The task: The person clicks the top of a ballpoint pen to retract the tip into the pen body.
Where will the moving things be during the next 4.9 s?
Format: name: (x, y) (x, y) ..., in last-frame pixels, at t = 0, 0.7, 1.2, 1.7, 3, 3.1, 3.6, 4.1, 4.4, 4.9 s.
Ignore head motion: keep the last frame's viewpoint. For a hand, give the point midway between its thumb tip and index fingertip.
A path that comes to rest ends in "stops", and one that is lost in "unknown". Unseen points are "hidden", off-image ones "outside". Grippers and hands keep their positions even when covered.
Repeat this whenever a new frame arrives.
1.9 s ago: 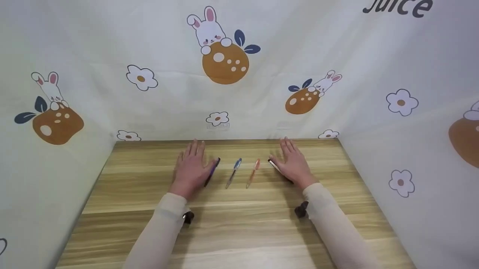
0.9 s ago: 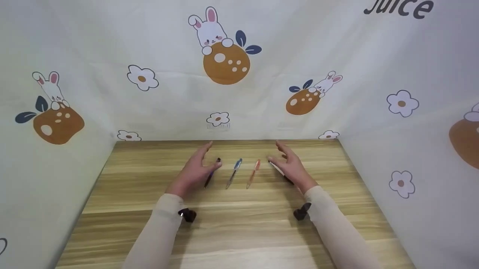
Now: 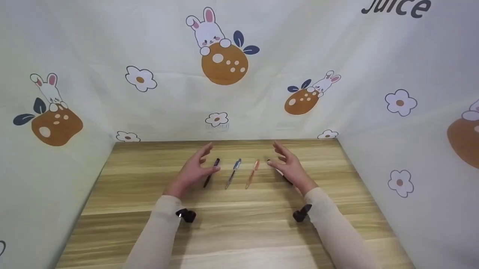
left hand: (213, 157) (206, 161) (198, 162) (189, 164) (181, 170) (181, 170) (182, 174) (185, 176) stops
right hand: (268, 154) (257, 154) (246, 156) (234, 155) (208, 156) (206, 156) (200, 156) (197, 158) stops

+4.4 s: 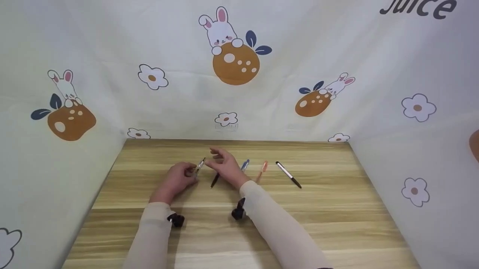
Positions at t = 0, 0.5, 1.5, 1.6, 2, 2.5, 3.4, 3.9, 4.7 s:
clear ballpoint pen: (198, 170) (199, 169) (202, 164) (203, 164) (207, 163) (210, 162) (222, 162) (234, 166) (249, 174)
left hand: (194, 175) (194, 176) (197, 171) (198, 171) (201, 170) (203, 170) (216, 171) (227, 175) (244, 181)
right hand: (205, 157) (205, 158) (209, 153) (209, 153) (210, 154) (210, 153) (220, 152) (230, 155) (245, 159)

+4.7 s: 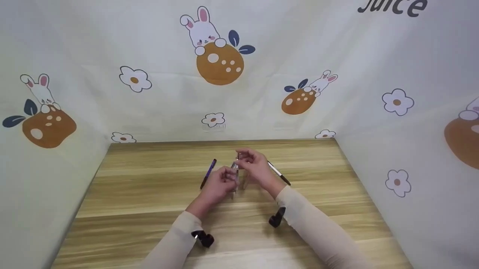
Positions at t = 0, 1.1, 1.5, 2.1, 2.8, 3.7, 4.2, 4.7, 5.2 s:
clear ballpoint pen: (237, 174) (243, 175) (243, 175) (243, 175) (239, 174) (230, 169) (219, 168) (209, 167) (201, 164)
left hand: (234, 181) (239, 184) (239, 184) (240, 184) (236, 183) (225, 179) (213, 178) (202, 177) (194, 175)
right hand: (233, 159) (237, 161) (238, 161) (238, 160) (235, 159) (227, 156) (218, 156) (210, 156) (204, 155)

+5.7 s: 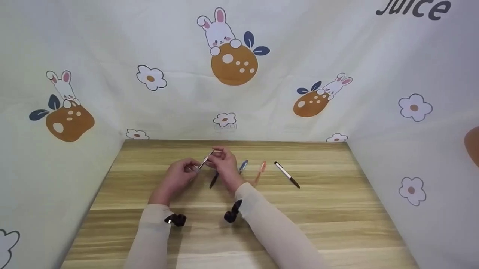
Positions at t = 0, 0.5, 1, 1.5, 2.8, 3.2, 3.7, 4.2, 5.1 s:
clear ballpoint pen: (204, 163) (196, 165) (194, 164) (186, 164) (161, 159) (155, 158) stops
left hand: (196, 172) (190, 171) (187, 172) (179, 170) (154, 163) (148, 162) (144, 160) (146, 163) (149, 159)
right hand: (207, 155) (202, 155) (202, 156) (199, 158) (200, 164) (199, 165) (199, 166) (198, 166) (203, 167)

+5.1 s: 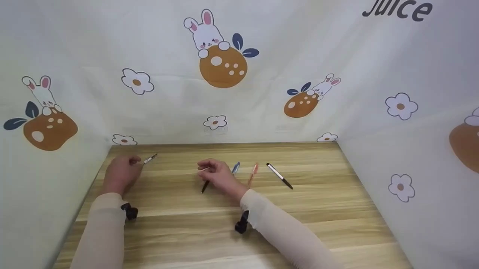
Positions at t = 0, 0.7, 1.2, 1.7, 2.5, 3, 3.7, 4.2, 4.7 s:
purple ballpoint pen: (206, 185) (206, 185) (206, 185) (206, 185) (206, 185) (216, 179) (216, 178) (216, 176) (218, 173)
left hand: (138, 165) (176, 169) (190, 176) (195, 177) (205, 179) (206, 181) (206, 183) (206, 179) (210, 176)
right hand: (195, 171) (216, 172) (222, 177) (219, 171) (217, 161) (217, 161) (217, 161) (218, 158) (219, 157)

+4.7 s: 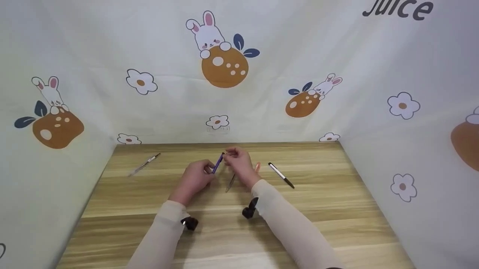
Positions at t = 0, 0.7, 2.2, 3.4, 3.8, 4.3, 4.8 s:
purple ballpoint pen: (216, 167) (217, 167) (230, 173) (247, 180) stops
left hand: (212, 175) (213, 175) (227, 179) (244, 188) stops
right hand: (221, 156) (219, 156) (230, 159) (242, 165) stops

